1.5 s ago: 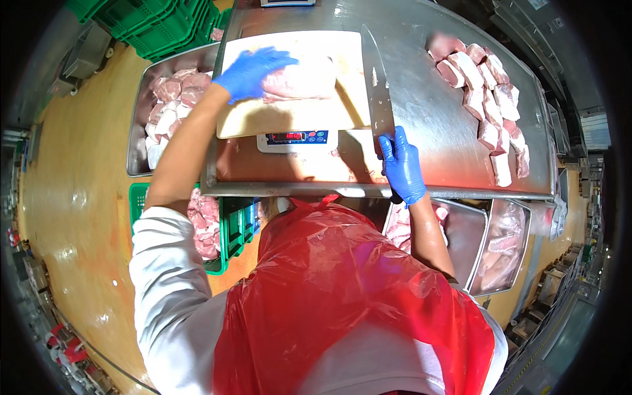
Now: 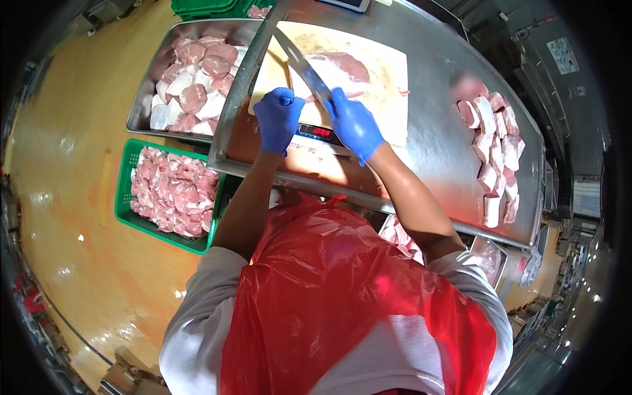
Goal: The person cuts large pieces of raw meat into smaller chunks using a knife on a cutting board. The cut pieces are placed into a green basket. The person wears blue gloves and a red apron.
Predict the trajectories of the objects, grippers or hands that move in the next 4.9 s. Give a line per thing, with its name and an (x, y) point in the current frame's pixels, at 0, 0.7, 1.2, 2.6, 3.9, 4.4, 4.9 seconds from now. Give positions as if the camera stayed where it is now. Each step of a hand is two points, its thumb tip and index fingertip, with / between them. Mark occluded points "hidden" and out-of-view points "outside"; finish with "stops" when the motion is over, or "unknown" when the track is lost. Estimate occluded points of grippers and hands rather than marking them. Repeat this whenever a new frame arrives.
large butcher knife: (307, 74) (349, 114) (320, 110) (348, 86) (319, 75) (368, 149) (293, 88)
large piece of raw meat with white fat: (336, 75) (336, 75) (336, 75) (334, 84) (337, 82) (330, 86) (330, 83)
strip of fatty meat trimming: hidden hidden hidden hidden (314, 113) (296, 113) (296, 112)
left hand: (299, 99)/(295, 102) (288, 113)/(285, 113) (289, 115)/(284, 119) (314, 110)/(316, 106) (317, 118)/(313, 110) (279, 120)/(275, 116) (301, 112)/(296, 111)
right hand: (329, 105)/(335, 100) (396, 162)/(393, 149) (359, 141)/(354, 129) (348, 132)/(353, 132) (333, 119)/(340, 115) (409, 186)/(408, 175) (327, 125)/(328, 113)

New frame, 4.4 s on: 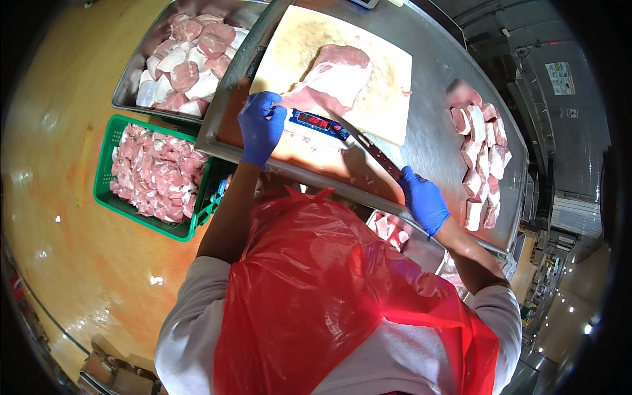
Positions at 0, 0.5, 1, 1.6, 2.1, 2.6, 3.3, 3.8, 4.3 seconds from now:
large butcher knife: (365, 143) (299, 73) (342, 107) (407, 75) (340, 77) (350, 130) (394, 104) (310, 84) (415, 137)
large piece of raw meat with white fat: (338, 76) (339, 73) (342, 76) (345, 77) (349, 73) (349, 73) (349, 81) stops
strip of fatty meat trimming: (298, 99) (299, 98) (236, 109) hidden hidden hidden hidden hidden hidden
small pink meat trimming: hidden hidden hidden hidden hidden (324, 97) (337, 109) (327, 113) (199, 137)
left hand: (279, 105)/(276, 100) (305, 99)/(300, 97) (228, 110)/(225, 107) (352, 97)/(334, 58) (312, 119)/(311, 97) (282, 106)/(284, 98) (339, 121)/(332, 102) (329, 118)/(314, 111) (190, 143)/(186, 141)
right hand: (403, 184)/(403, 173) (330, 115)/(331, 103) (374, 160)/(380, 152) (402, 116)/(402, 113) (357, 130)/(360, 125) (372, 169)/(374, 162) (399, 161)/(404, 155) (353, 128)/(348, 111) (433, 172)/(434, 161)

